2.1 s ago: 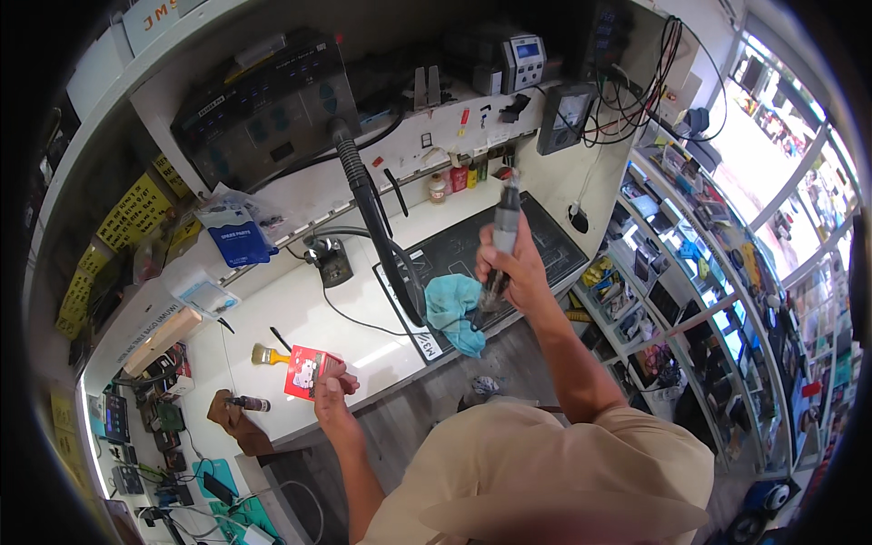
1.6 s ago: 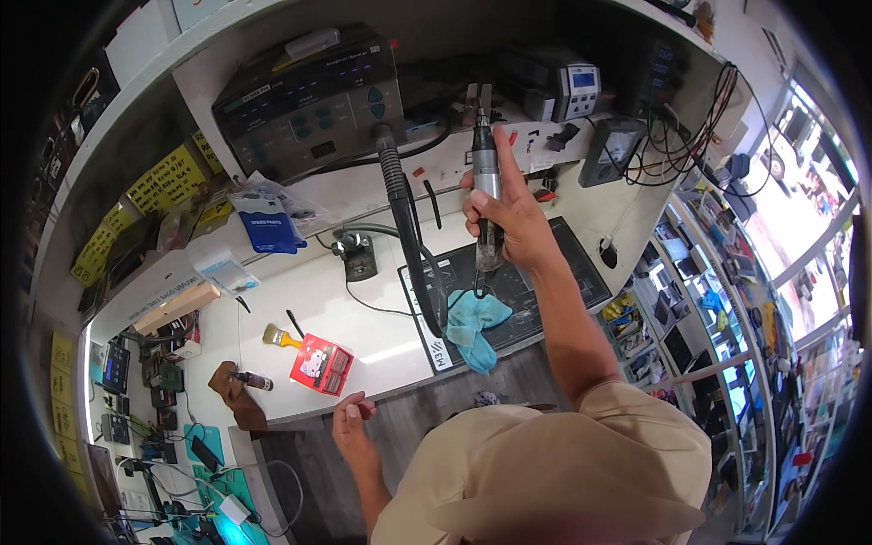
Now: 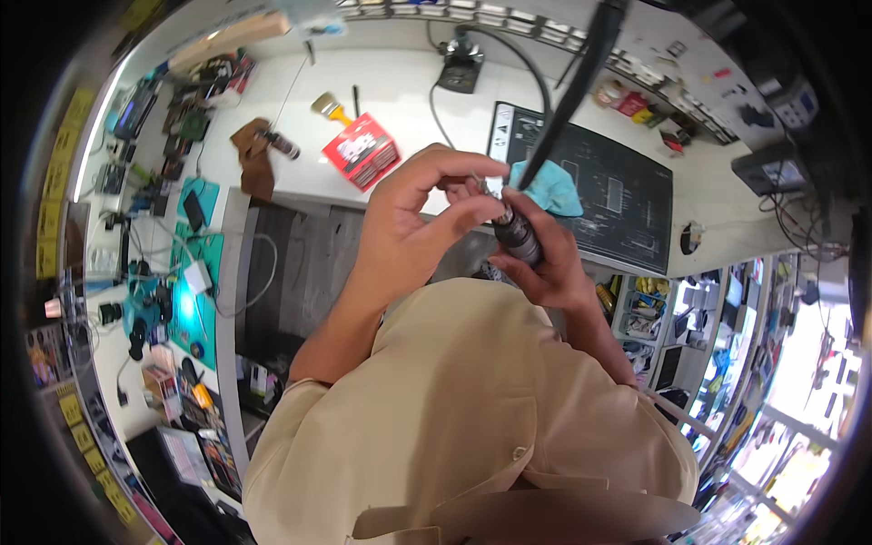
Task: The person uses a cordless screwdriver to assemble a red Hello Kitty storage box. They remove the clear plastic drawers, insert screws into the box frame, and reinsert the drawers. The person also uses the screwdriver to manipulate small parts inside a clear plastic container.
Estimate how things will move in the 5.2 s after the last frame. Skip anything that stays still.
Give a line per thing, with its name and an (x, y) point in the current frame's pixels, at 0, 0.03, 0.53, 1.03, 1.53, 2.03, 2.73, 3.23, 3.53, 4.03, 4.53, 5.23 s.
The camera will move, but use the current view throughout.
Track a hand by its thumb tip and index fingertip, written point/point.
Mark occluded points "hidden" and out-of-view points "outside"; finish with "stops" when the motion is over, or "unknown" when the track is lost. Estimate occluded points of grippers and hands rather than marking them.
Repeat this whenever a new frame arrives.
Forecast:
silver and black rotary screwdriver tool: (518, 236) (508, 238) (422, 253) (448, 197) (410, 206) (403, 202) (402, 206) (407, 205) (406, 208) (402, 209) (404, 207) (445, 171)
left hand: (481, 207)/(482, 189) (472, 205)/(472, 190) (206, 266)/(219, 270) (359, 220)/(324, 199) (375, 168)/(340, 126) (380, 161)/(349, 120) (378, 159)/(352, 116) (380, 159)/(353, 117) (381, 157)/(354, 115) (381, 156)/(354, 116) (381, 156)/(354, 116) (373, 155)/(351, 113)
right hand: (496, 267)/(503, 199) (490, 265)/(494, 199) (436, 271)/(412, 224) (436, 207)/(449, 189) (415, 229)/(408, 186) (407, 225)/(402, 188) (403, 224)/(406, 189) (404, 223)/(414, 187) (408, 223)/(411, 187) (407, 224)/(403, 190) (409, 223)/(407, 187) (436, 187)/(455, 156)

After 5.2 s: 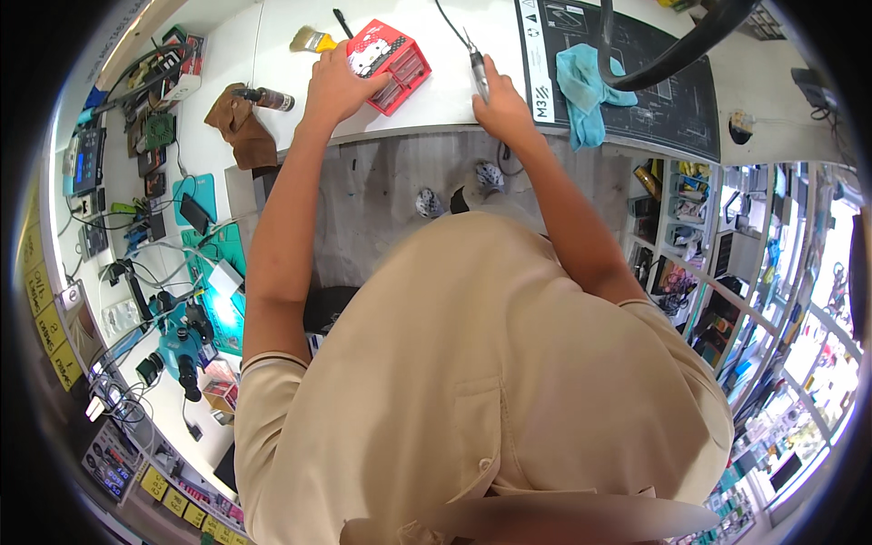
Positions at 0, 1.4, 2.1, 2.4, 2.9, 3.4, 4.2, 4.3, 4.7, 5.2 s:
silver and black rotary screwdriver tool: (481, 79) (462, 62) stops
red Hello Kitty storage box: (387, 65) (385, 69) (364, 82) (349, 89) (354, 77) (361, 82) (358, 68) (362, 64) (361, 60) (348, 59)
clear plastic drawer with small parts: (406, 64) (402, 56) (387, 65) (373, 67) (377, 64) (390, 77) (401, 85) (403, 83) (406, 83) (416, 90)
left hand: (388, 80)/(344, 42) (382, 73)/(331, 44) (362, 77)/(325, 54) (343, 74)/(304, 49) (363, 91)/(310, 70) (374, 96)/(319, 74) (365, 86)/(320, 55) (368, 83)/(323, 52) (368, 81)/(322, 44) (377, 93)/(366, 91)
right hand: (472, 99)/(484, 61) (417, 98)/(424, 96) (445, 91)/(435, 95) (428, 92)/(424, 89) (407, 80)/(410, 72) (400, 87)/(408, 84) (416, 99)/(428, 96) (418, 99)/(430, 97) (423, 101)/(435, 99) (437, 106)/(449, 105)

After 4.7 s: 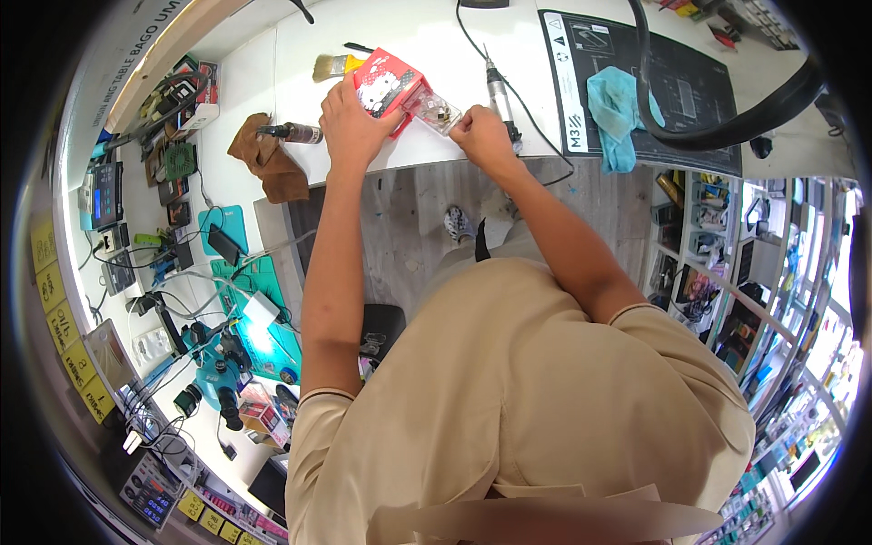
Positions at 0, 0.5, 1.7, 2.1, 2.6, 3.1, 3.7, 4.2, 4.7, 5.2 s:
clear plastic drawer with small parts: (436, 112) (448, 121) (372, 145) (293, 111) (281, 137) (161, 201) (53, 397) (97, 271) (153, 212) (170, 190)
left hand: (399, 112)/(347, 74) (413, 130)/(398, 124) (305, 95)/(346, 81) (236, 96)/(261, 76) (201, 136)/(237, 94) (74, 286)/(98, 166) unknown
right hand: (455, 130)/(466, 127) (471, 137)/(482, 135) (427, 174)/(444, 172) (438, 229)/(462, 227) (435, 143)/(425, 147) (362, 190)/(332, 164) (142, 461)/(83, 379) (458, 102)/(441, 91) (400, 185)/(381, 180) (490, 117)/(519, 84)

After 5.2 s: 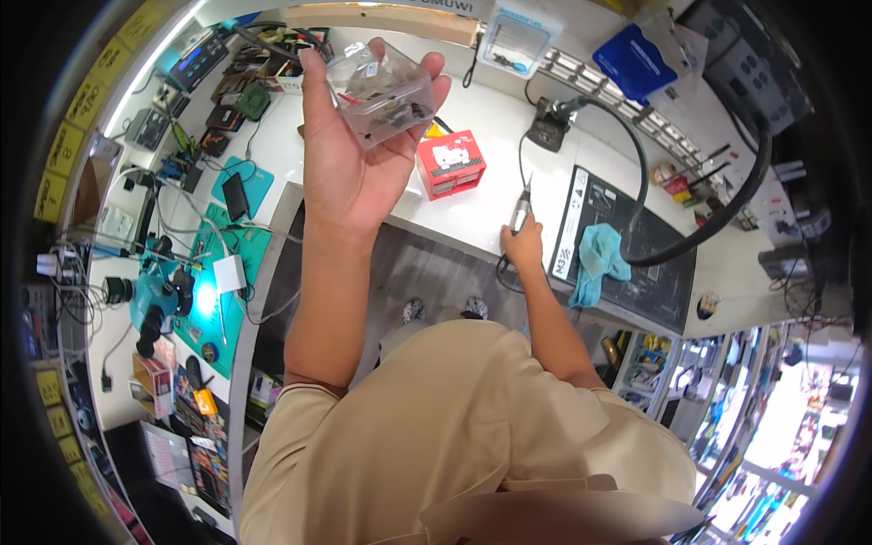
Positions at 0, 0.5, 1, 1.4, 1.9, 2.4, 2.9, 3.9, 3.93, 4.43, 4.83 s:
silver and black rotary screwdriver tool: (519, 217) (536, 232) (566, 210) (587, 206) (591, 206) (594, 210) (555, 229) (566, 227) (567, 228) (571, 193) (560, 189)
clear plastic drawer with small parts: (381, 93) (391, 91) (463, 104) (479, 107) (475, 112) (460, 90) (479, 70) (504, 69) (506, 68) (507, 41) (496, 43)
left hand: (298, 60)/(384, 50) (323, 49)/(405, 48) (398, 37)/(476, 40) (415, 40)/(486, 43) (408, 50)/(481, 51) (380, 32)/(464, 27) (383, 13)/(473, 8) (399, 14)/(491, 10) (400, 13)/(492, 9) outside outside
right hand: (502, 229)/(534, 214) (512, 253)/(533, 212) (541, 232)/(543, 188) (562, 220)/(566, 184) (572, 219)/(569, 181) (566, 226)/(571, 180) (501, 241)/(520, 182) (510, 239)/(541, 176) (512, 238)/(542, 175) (521, 212)/(542, 148) (512, 213)/(538, 147)

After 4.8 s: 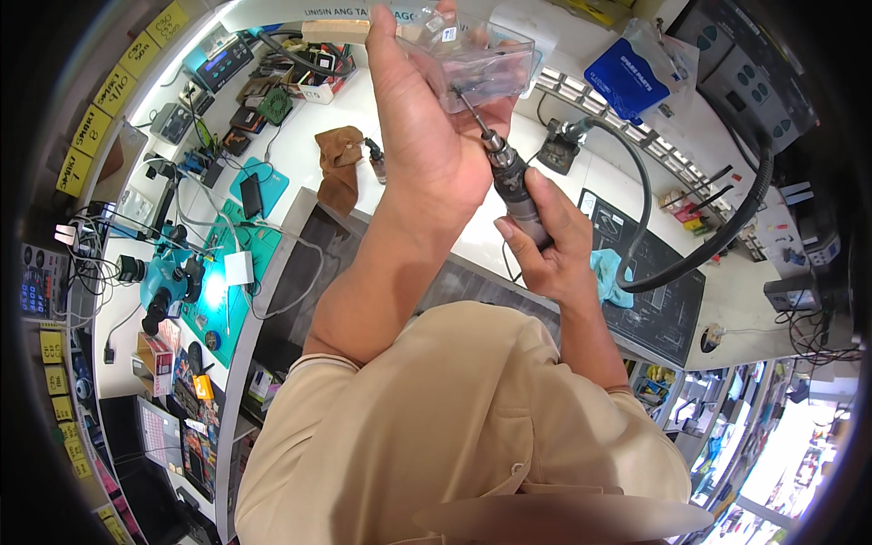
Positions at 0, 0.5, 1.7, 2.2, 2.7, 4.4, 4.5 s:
silver and black rotary screwdriver tool: (522, 204) (526, 210) (494, 227) (514, 187) (545, 167) (521, 147) (517, 148)
clear plastic drawer with small parts: (473, 63) (433, 71) (396, 68) (330, 18) outside (453, 144) (452, 148)
left hand: (369, 17)/(452, 8) (324, 31)/(411, 11) (317, 35)/(399, 10) (289, 6)/outside outside (463, 171)/(426, 82) (465, 182)/(440, 93)
right hand: (497, 230)/(519, 164) (495, 238)/(527, 164) (475, 248)/(489, 183) (538, 249)/(520, 152) (526, 200)/(546, 119) (480, 178)/(496, 102) (475, 176)/(483, 111)

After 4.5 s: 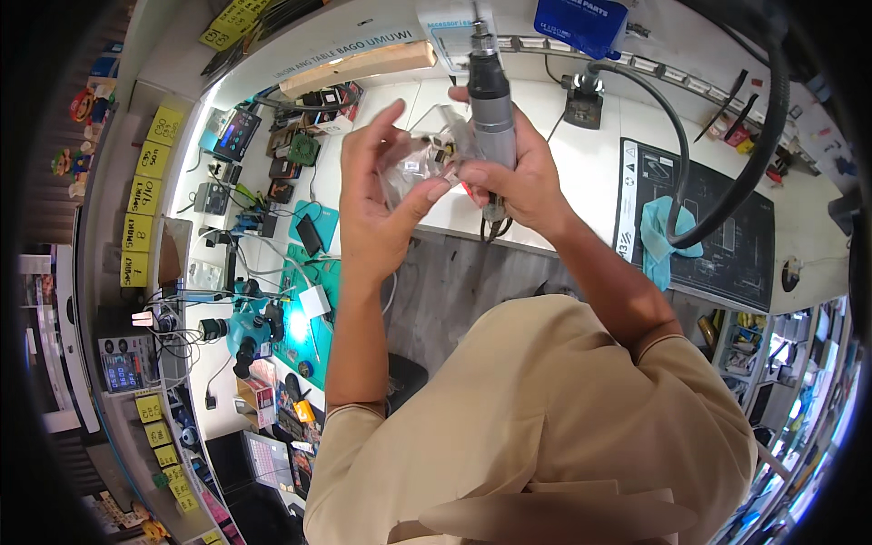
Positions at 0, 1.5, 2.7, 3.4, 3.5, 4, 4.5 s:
silver and black rotary screwdriver tool: (493, 129) (435, 229) (436, 205) (608, 212) (628, 213) (705, 221) (604, 233)
clear plastic drawer with small parts: (426, 155) (384, 167) (386, 167) (536, 194) (566, 190) (555, 199) (540, 202)
left hand: (448, 184)/(396, 109) (327, 118)/(362, 109) (298, 121)/(347, 99) (543, 206)/(532, 167) (569, 205)/(564, 168) (562, 209)/(553, 176) (493, 201)/(452, 153)
right hand: (454, 175)/(452, 104) (434, 270)/(420, 188) (442, 251)/(427, 171) (598, 238)/(616, 189) (617, 240)/(634, 192) (697, 239)/(710, 198) (607, 263)/(606, 209)

